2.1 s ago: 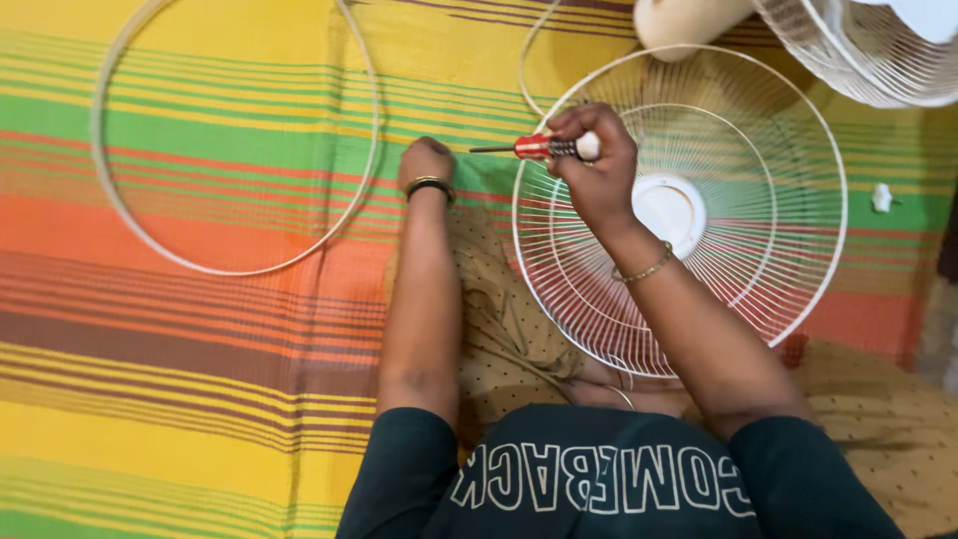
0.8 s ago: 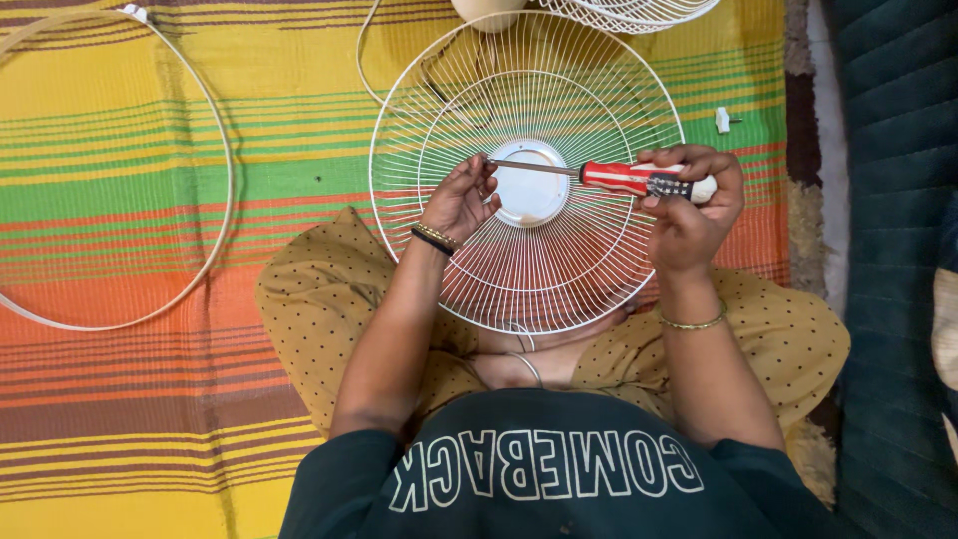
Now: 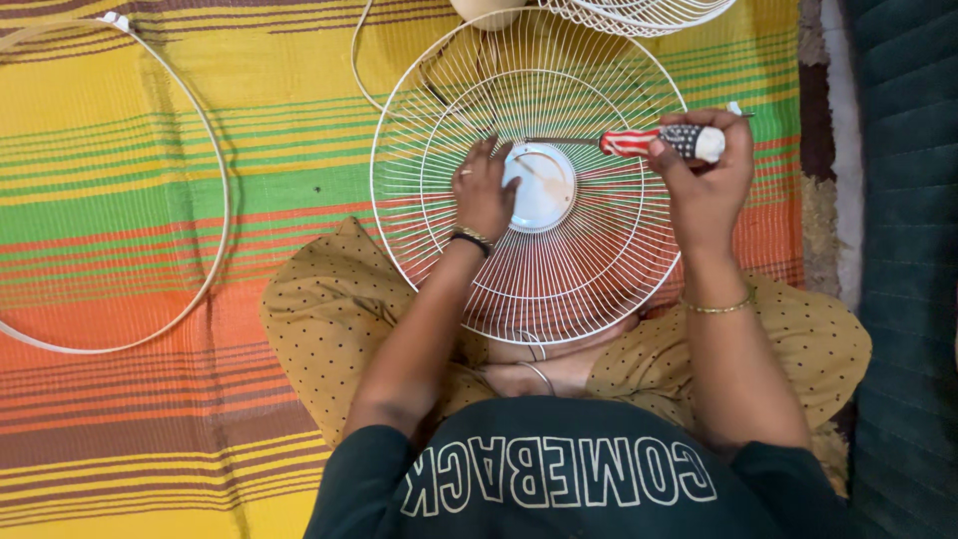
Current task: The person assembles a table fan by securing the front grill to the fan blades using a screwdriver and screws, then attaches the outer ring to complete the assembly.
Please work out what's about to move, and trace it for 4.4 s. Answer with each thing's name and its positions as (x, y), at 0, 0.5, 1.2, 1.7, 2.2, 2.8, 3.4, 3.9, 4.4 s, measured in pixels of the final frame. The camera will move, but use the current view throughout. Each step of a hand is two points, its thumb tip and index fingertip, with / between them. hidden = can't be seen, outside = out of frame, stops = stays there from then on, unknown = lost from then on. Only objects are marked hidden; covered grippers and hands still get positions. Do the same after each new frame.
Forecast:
red and white screwdriver: (629, 142) (594, 121) (586, 115) (551, 105) (545, 103) (537, 102) (538, 124) (547, 126) (547, 122)
left hand: (517, 179)/(503, 144) (522, 176)/(501, 135) (523, 174)/(502, 135) (528, 174)/(508, 135) (531, 147)/(512, 110) (530, 139)/(519, 118) (517, 172)/(504, 138) (525, 173)/(513, 137) (526, 213)/(479, 155)
right hand: (654, 141)/(690, 121) (603, 110)/(633, 87) (586, 106)/(621, 83) (544, 113)/(562, 72) (494, 109)/(522, 66) (516, 110)/(548, 82) (535, 143)/(544, 102) (540, 145)/(546, 101) (544, 138)/(555, 84)

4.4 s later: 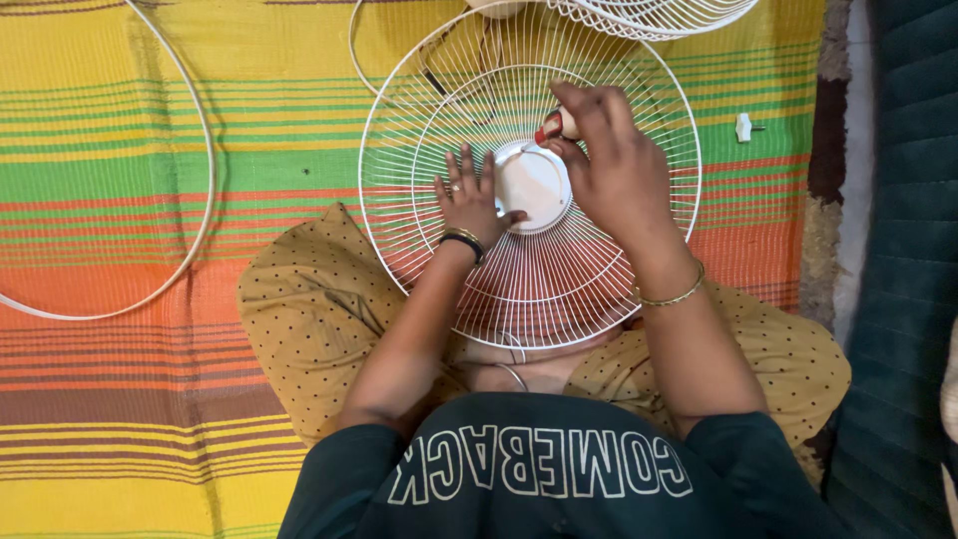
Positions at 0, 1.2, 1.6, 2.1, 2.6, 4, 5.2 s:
red and white screwdriver: (552, 127) (548, 119) (552, 119) (555, 116) (556, 130) (551, 134) (362, 152)
left hand: (525, 210)/(481, 146) (539, 222)/(491, 152) (540, 222)/(492, 150) (540, 222)/(492, 150) (538, 222)/(490, 151) (537, 220)/(488, 150) (536, 190)/(518, 147)
right hand: (549, 143)/(565, 87) (531, 131)/(565, 76) (534, 132)/(555, 80) (538, 133)/(559, 72) (558, 137)/(562, 76) (544, 141)/(575, 102) (374, 149)/(384, 118)

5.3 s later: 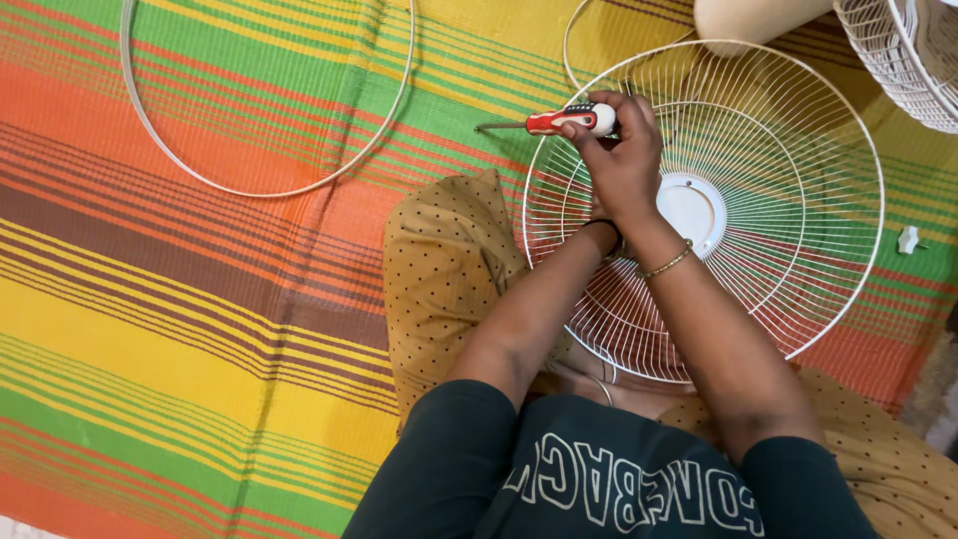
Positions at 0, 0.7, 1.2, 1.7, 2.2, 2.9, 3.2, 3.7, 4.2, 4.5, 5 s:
red and white screwdriver: (552, 123) (721, 180) (842, 247) (832, 251) (830, 252) (831, 250) (831, 250) (836, 250) (838, 249) (836, 250) (845, 249)
small dark screw: (479, 129) (594, 155) (721, 221) (718, 233) (716, 235) (714, 234) (711, 233) (692, 224) (700, 225) (701, 225) hidden
left hand: (646, 229)/(645, 177) (658, 262)/(650, 171) (645, 252)/(638, 158) (645, 254)/(638, 159) (647, 254)/(641, 157) (644, 256)/(646, 204) (685, 233)/(694, 213) (684, 229)/(683, 220) (684, 231)/(682, 225) (687, 231)/(683, 226) (684, 235)/(675, 232)
right hand: (565, 126)/(590, 101) (765, 197)/(804, 176) (909, 252)/(934, 243) (889, 251)/(914, 245) (894, 248)/(914, 242) (896, 247)/(917, 241) (899, 246)/(920, 240) (907, 246)/(929, 241) (903, 246)/(925, 240) (896, 246)/(919, 239) (902, 246)/(925, 244)

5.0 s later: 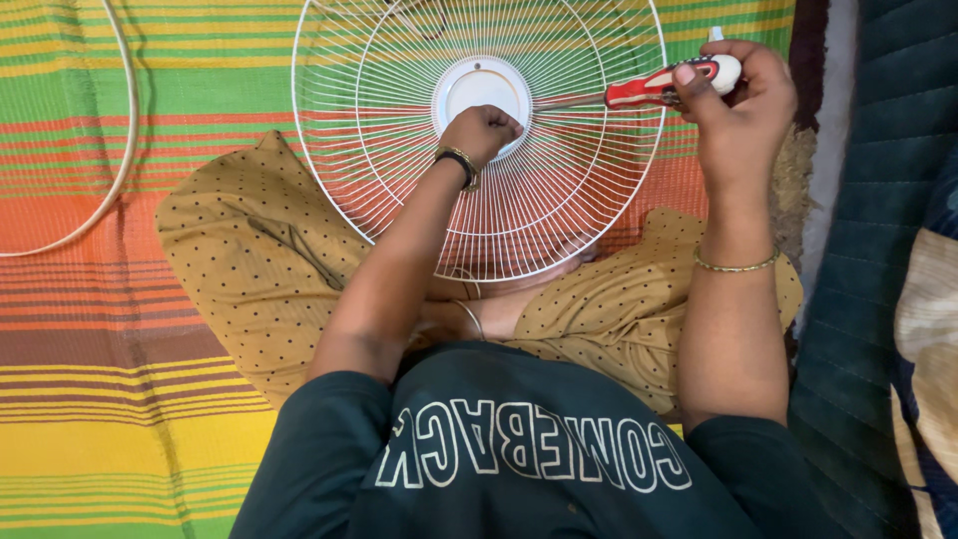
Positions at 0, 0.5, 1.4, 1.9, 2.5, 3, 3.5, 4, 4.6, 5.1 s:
red and white screwdriver: (636, 91) (628, 98) (615, 107) (604, 109) (578, 119) (581, 118) (577, 120) (579, 124) (577, 122) (575, 113)
right hand: (682, 68)/(704, 58) (663, 78)/(690, 63) (638, 91)/(664, 73) (618, 111)/(648, 76) (603, 140)/(603, 90) (597, 136)/(617, 86) (592, 143)/(610, 94) (594, 145)/(610, 93) (593, 143)/(608, 92) (557, 130)/(606, 86)

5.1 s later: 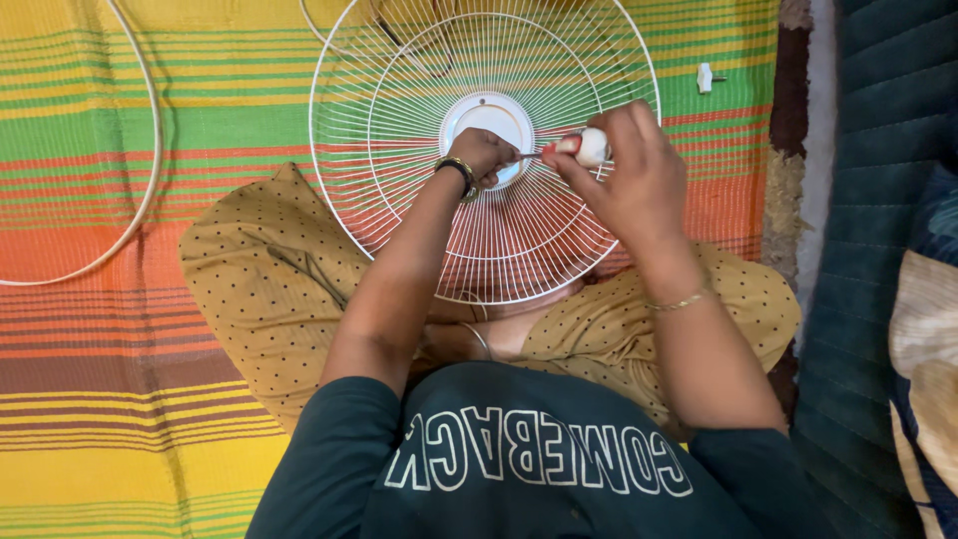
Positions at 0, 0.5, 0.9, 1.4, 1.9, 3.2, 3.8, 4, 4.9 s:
red and white screwdriver: (569, 147) (564, 132) (565, 132) (574, 128) (576, 131) (576, 122) (571, 129) (577, 121) (578, 135)
left hand: (516, 156)/(513, 161) (516, 157)/(516, 159) (514, 162)/(518, 158) (514, 161)/(519, 159) (514, 159)/(519, 159) (511, 161)/(517, 160) (515, 158)/(518, 159) (516, 158)/(518, 159) (534, 174)/(511, 171)
right hand: (553, 163)/(597, 122) (546, 145)/(592, 84) (556, 140)/(578, 77) (564, 137)/(609, 74) (572, 134)/(604, 74) (570, 132)/(601, 63) (561, 142)/(596, 74) (564, 132)/(611, 58) (557, 143)/(611, 79)

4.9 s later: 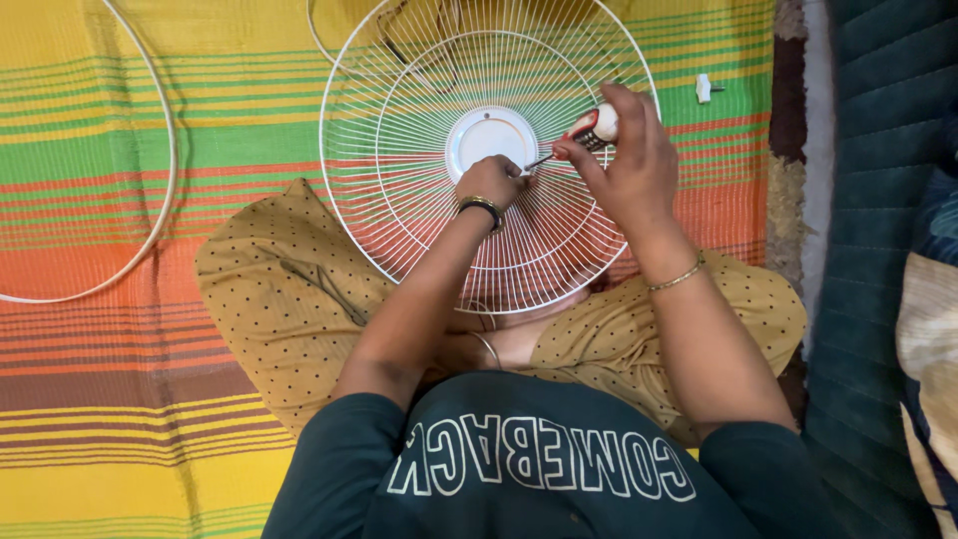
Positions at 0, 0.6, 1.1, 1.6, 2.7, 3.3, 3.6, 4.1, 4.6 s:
red and white screwdriver: (576, 141) (572, 151) (577, 147) (578, 146) (574, 143) (565, 149) (567, 152) (568, 140) (543, 135)
left hand: (536, 182)/(514, 180) (535, 183)/(513, 180) (536, 183)/(513, 181) (537, 184)/(513, 183) (529, 191)/(511, 182) (530, 195)/(511, 182) (531, 195)/(511, 181) (531, 196)/(512, 181) (467, 191)/(453, 171)
right hand: (557, 149)/(607, 85) (559, 163)/(592, 101) (563, 152)/(603, 94) (561, 155)/(604, 98) (570, 138)/(615, 93) (552, 153)/(590, 104) (572, 161)/(593, 105) (550, 142)/(611, 103) (547, 153)/(582, 82)

